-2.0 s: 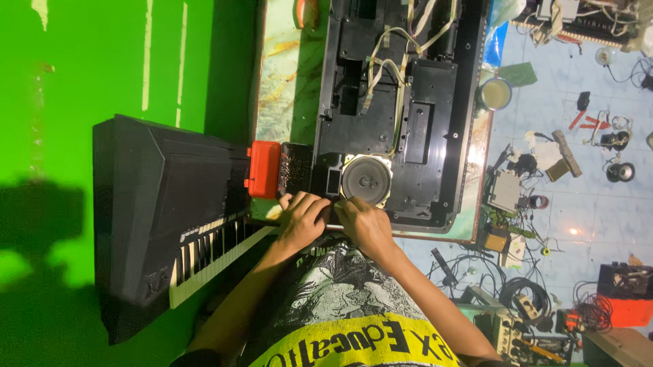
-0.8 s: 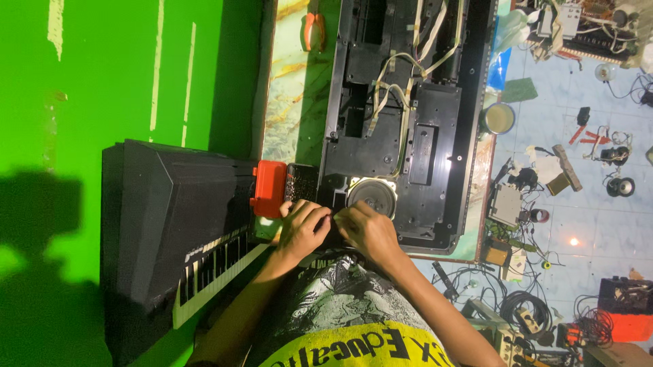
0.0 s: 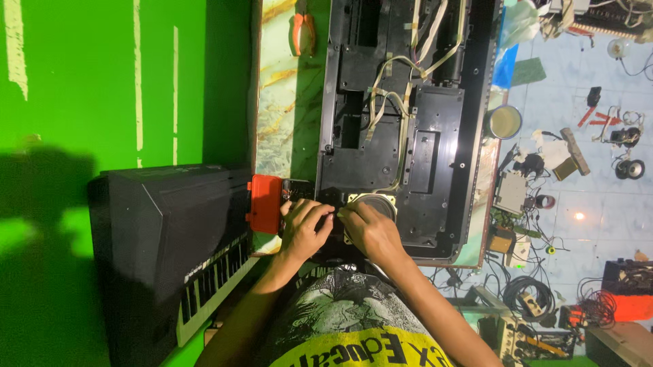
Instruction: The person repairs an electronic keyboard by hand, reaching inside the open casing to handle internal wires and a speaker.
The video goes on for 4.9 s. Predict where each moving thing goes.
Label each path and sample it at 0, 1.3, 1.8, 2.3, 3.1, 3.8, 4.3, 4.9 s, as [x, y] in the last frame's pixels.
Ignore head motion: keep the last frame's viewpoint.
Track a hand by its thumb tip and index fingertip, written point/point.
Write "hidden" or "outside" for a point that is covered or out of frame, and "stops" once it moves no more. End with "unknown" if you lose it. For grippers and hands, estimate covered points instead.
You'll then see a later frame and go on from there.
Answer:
left hand: [332, 215]/[331, 210] [334, 217]/[332, 212] [334, 219]/[333, 215] [333, 222]/[333, 216] [333, 215]/[331, 210] [323, 208]/[324, 200] [316, 206]/[319, 197] [313, 213]/[315, 208]
right hand: [347, 224]/[344, 209] [348, 224]/[346, 207] [347, 218]/[348, 205] [346, 228]/[344, 218] [347, 220]/[344, 210] [347, 209]/[340, 199] [331, 204]/[329, 201] [330, 234]/[321, 223]

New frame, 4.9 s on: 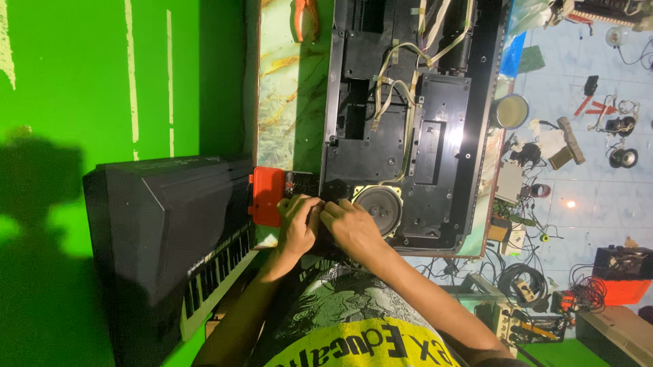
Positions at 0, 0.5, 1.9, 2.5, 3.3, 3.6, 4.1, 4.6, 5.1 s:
left hand: [318, 207]/[319, 202] [321, 216]/[324, 215] [324, 218]/[325, 211] [332, 234]/[330, 229] [338, 242]/[335, 240] [334, 243]/[333, 238] stops
right hand: [335, 228]/[327, 218] [338, 247]/[328, 238] [342, 221]/[338, 209] [350, 250]/[343, 235] [347, 261]/[347, 250] [346, 262]/[347, 245] [351, 258]/[345, 244] [348, 254]/[343, 242] [348, 258]/[348, 252]

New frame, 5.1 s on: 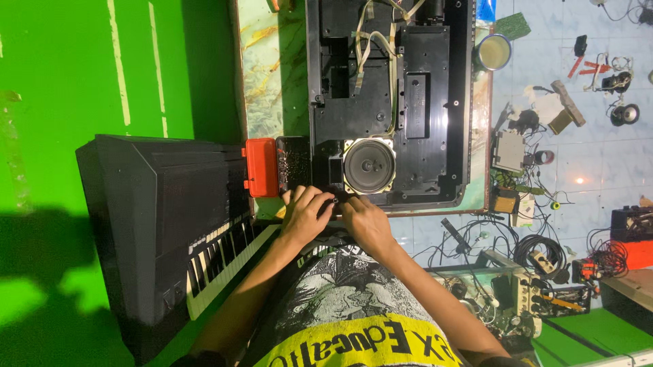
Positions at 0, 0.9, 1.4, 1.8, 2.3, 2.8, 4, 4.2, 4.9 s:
left hand: [332, 205]/[331, 196] [329, 206]/[328, 199] [336, 206]/[336, 202] [337, 206]/[336, 201] [335, 207]/[335, 200] [318, 204]/[319, 197] [316, 205]/[316, 202] stops
right hand: [347, 215]/[346, 207] [355, 219]/[346, 208] [363, 209]/[360, 198] [367, 207]/[363, 197] [351, 212]/[346, 204] [340, 207]/[336, 201] [350, 217]/[348, 217] [343, 220]/[338, 216] [328, 217]/[323, 206]

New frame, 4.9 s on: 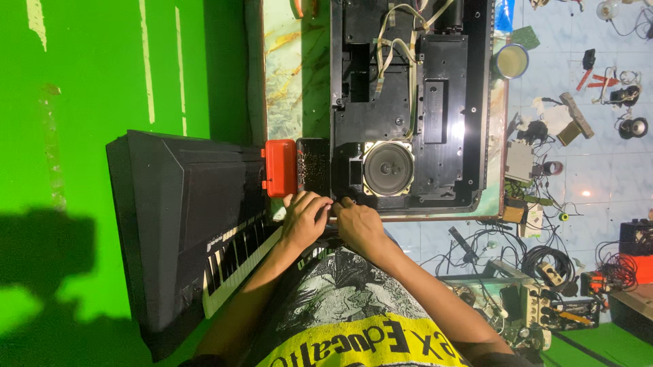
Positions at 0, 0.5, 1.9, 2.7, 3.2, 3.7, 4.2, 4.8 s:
left hand: [329, 207]/[329, 204] [331, 205]/[331, 199] [316, 193]/[322, 182] [325, 195]/[330, 185] [325, 201]/[331, 191] [340, 183]/[342, 173] [335, 135]/[333, 126] [331, 122]/[330, 110]
right hand: [345, 219]/[339, 208] [337, 213]/[341, 211] [341, 197]/[335, 179] [343, 205]/[336, 187] [339, 213]/[339, 200] [351, 194]/[351, 184] [360, 132]/[361, 126] [348, 127]/[345, 124]

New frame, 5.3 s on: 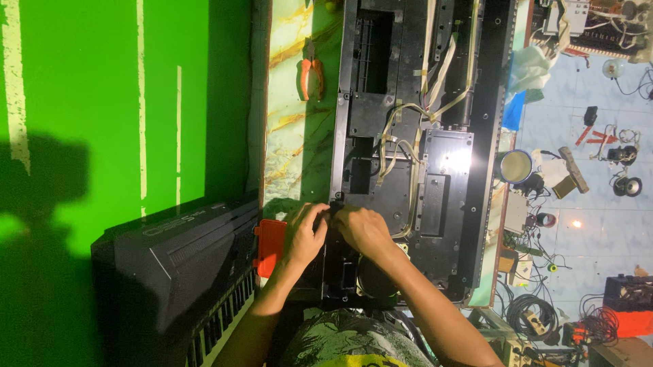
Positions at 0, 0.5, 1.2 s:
left hand: [324, 219]/[324, 206] [327, 218]/[325, 208] [329, 238]/[325, 224]
right hand: [339, 222]/[338, 218] [345, 208]/[345, 203] [336, 237]/[337, 236]

